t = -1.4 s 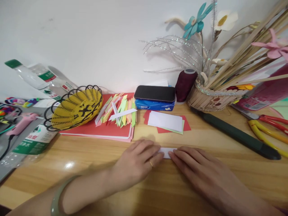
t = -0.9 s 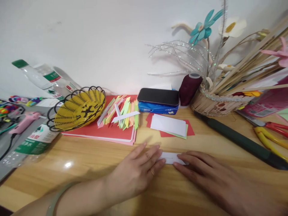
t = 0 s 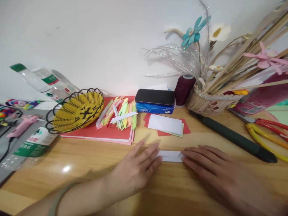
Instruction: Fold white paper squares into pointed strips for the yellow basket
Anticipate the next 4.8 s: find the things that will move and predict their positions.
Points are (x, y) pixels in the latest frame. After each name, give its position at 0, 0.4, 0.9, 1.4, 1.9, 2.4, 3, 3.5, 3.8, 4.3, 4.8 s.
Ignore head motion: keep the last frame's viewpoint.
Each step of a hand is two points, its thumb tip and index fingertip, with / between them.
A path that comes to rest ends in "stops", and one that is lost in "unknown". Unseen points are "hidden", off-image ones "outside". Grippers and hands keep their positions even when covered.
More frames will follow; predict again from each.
folded white paper strip: (170, 157) (167, 156) (168, 162) (169, 160) (169, 160) (167, 159) (168, 160) (167, 161) (164, 159) (162, 162) (169, 164)
left hand: (153, 167)/(160, 159) (152, 169)/(160, 159) (160, 165)/(158, 166) (160, 154)/(159, 157) (160, 154)/(156, 155) (164, 161)/(166, 158) (150, 164)/(157, 158) (162, 160)/(160, 160) (163, 161)/(163, 159) (162, 163)/(165, 160) (158, 162)/(158, 163)
right hand: (202, 170)/(181, 161) (183, 170)/(173, 160) (189, 172)/(176, 166) (178, 153)/(178, 156) (176, 151)/(180, 154) (183, 179)/(170, 158) (193, 192)/(179, 166) (177, 167)/(170, 166) (171, 163)/(168, 164) (172, 167)/(166, 168) (182, 166)/(190, 173)

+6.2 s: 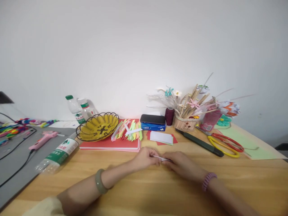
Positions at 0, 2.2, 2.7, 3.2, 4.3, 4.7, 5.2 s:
folded white paper strip: (162, 158) (145, 156) (128, 125) stops
white paper sheet: (161, 137) (161, 137) (161, 137) (160, 137) (156, 168) stops
left hand: (163, 160)/(159, 164) (128, 160)/(131, 159) (135, 144)/(137, 140) (151, 161)/(151, 162) (145, 171)/(148, 170) (144, 171)/(146, 171) (143, 168)/(145, 170)

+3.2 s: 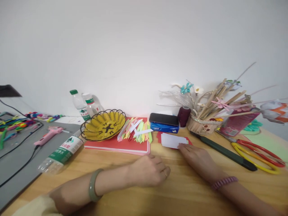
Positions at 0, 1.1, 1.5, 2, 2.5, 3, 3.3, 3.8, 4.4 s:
white paper sheet: (173, 141) (171, 179) (171, 181) (171, 180) (170, 180) (174, 180) (174, 180) (167, 181) (168, 180)
left hand: (164, 170)/(164, 171) (157, 182)/(160, 181) (156, 181)/(158, 181) (154, 177)/(156, 180) (153, 175)/(156, 179) (168, 191)/(176, 187) (168, 194)/(174, 185) (151, 193)/(158, 185) (140, 187)/(158, 186)
right hand: (187, 151)/(177, 150) (183, 177)/(184, 183) (183, 177)/(185, 182) (183, 175)/(185, 178) (181, 176)/(184, 178) (186, 176)/(186, 178) outside/(172, 184) outside/(173, 184) (191, 210)/(182, 177)

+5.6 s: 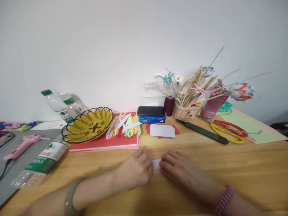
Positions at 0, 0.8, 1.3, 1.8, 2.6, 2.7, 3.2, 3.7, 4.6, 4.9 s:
white paper sheet: (157, 164) (164, 144) (164, 139) (166, 136) (168, 138) (167, 138) (167, 139) (166, 152) stops
left hand: (152, 166)/(149, 167) (157, 130)/(160, 136) (158, 118)/(162, 121) (173, 140)/(174, 132) (170, 139)/(175, 134) (170, 139)/(175, 135) (169, 143)/(172, 138) (159, 150)/(162, 138) (155, 168)/(159, 164) (155, 168)/(158, 164)
right hand: (163, 168)/(164, 171) (162, 141)/(163, 155) (169, 144)/(166, 153) (170, 144)/(164, 153) (187, 146)/(175, 132) (187, 146)/(172, 132) (188, 147)/(170, 138) (174, 157)/(166, 154) (166, 162)/(164, 166) (166, 158)/(164, 164)

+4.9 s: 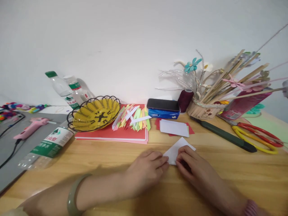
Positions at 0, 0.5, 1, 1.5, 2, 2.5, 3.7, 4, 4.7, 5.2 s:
white paper sheet: (178, 151) (178, 151) (178, 151) (178, 151) (180, 152) (175, 182) (176, 181) (176, 181) (175, 185) (171, 187)
left hand: (166, 170)/(169, 164) (167, 170)/(171, 164) (165, 172)/(170, 163) (167, 173)/(170, 164) (167, 169)/(169, 164) (165, 164)/(165, 160) (160, 163)/(166, 161) (161, 164)/(165, 161) (163, 166)/(165, 162) (162, 173)/(167, 162)
right hand: (179, 160)/(176, 165) (179, 159)/(177, 165) (179, 159)/(178, 165) (180, 159)/(175, 160) (201, 176)/(181, 168) (180, 187)/(162, 177) (178, 164)/(172, 163) (182, 166)/(170, 163) (179, 169)/(169, 168) (179, 170)/(168, 165)

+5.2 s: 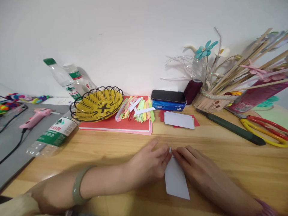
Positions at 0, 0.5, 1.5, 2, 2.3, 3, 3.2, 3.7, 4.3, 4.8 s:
white paper sheet: (176, 176) (176, 175) (178, 147) (176, 145) (176, 145) (176, 142) (178, 146) (176, 153) (181, 153) (180, 151)
left hand: (167, 163)/(172, 153) (166, 157)/(172, 155) (164, 160)/(172, 159) (170, 169)/(174, 162) (169, 174)/(172, 164) (165, 153)/(164, 151) (161, 149)/(165, 143) (166, 153)/(167, 151) (166, 161)/(172, 160) (169, 161)/(170, 158)
right hand: (185, 161)/(173, 156) (187, 165)/(174, 156) (184, 158)/(178, 152) (181, 155)/(182, 162) (181, 154)/(182, 161) (190, 160)/(180, 147) (191, 167)/(178, 160) (193, 161)/(181, 160) (186, 164)/(178, 161) (177, 162)/(179, 166)

